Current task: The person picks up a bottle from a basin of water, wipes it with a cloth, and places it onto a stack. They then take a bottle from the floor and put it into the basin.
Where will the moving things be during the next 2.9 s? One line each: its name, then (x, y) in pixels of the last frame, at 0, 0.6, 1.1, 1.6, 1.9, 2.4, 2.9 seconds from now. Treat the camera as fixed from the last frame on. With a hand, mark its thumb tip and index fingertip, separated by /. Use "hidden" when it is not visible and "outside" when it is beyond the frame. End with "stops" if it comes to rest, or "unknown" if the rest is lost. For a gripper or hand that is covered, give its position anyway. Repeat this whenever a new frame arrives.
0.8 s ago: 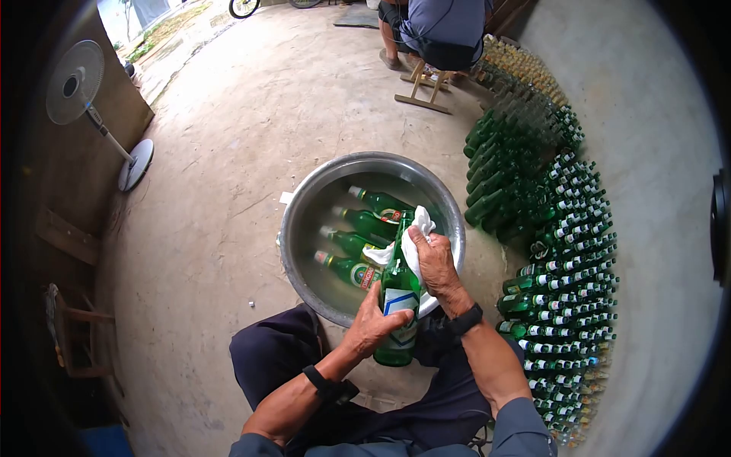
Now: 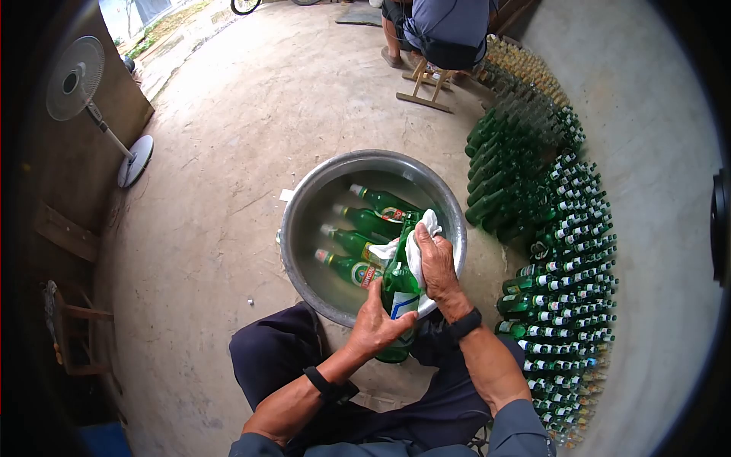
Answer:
left hand: (414, 311)/(383, 273) (419, 316)/(396, 280) stops
right hand: (421, 221)/(409, 240) (424, 227)/(413, 242) (400, 237)/(410, 205) (408, 229)/(407, 229) (402, 230)/(406, 233) (411, 227)/(411, 233) (417, 236)/(408, 225)

